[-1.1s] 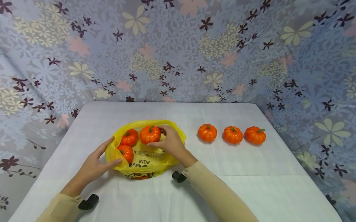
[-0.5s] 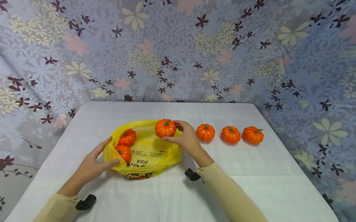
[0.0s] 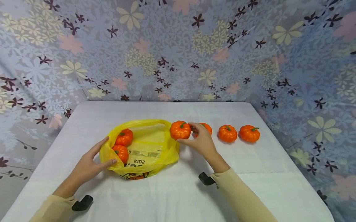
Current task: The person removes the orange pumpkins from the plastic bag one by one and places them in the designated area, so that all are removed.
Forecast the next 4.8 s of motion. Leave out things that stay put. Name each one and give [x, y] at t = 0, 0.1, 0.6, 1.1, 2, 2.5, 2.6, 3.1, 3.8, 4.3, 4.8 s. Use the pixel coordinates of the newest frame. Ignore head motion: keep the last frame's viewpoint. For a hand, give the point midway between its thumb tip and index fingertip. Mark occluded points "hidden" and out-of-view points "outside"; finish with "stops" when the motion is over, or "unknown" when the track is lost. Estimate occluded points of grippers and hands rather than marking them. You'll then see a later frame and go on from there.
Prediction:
small orange pumpkin: [180, 131] [183, 132] [201, 140] [221, 145] [258, 153] stops
right hand: [187, 131] [190, 132] [209, 141] [229, 146] [268, 154] [270, 155] [270, 155] [272, 151] [259, 133] [233, 129] [211, 127]

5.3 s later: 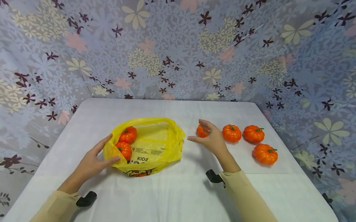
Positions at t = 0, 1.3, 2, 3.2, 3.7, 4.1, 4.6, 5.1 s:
small orange pumpkin: [123, 151] [123, 151] [123, 151] [123, 151] [124, 155] [125, 155] [129, 151] [142, 142]
right hand: [197, 128] [164, 135] [151, 141] [133, 152] [132, 155] [133, 155] [139, 150] [152, 141]

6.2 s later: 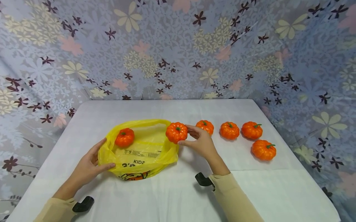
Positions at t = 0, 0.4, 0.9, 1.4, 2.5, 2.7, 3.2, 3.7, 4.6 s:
small orange pumpkin: [176, 133] [188, 136] [210, 140] [226, 146] [234, 150] stops
right hand: [186, 134] [197, 137] [220, 141] [235, 147] [243, 152] [243, 151] [247, 142] [231, 138] [192, 136]

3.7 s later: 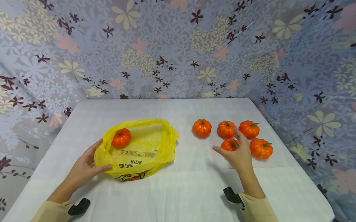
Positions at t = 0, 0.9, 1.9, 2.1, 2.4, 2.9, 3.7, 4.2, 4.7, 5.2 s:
small orange pumpkin: [121, 138] [121, 138] [121, 138] [121, 138] [121, 138] [121, 138] [124, 137] [124, 140] stops
right hand: [228, 136] [190, 135] [158, 136] [154, 135] [145, 135] [137, 136] [131, 137] [130, 141] [135, 142] [134, 140]

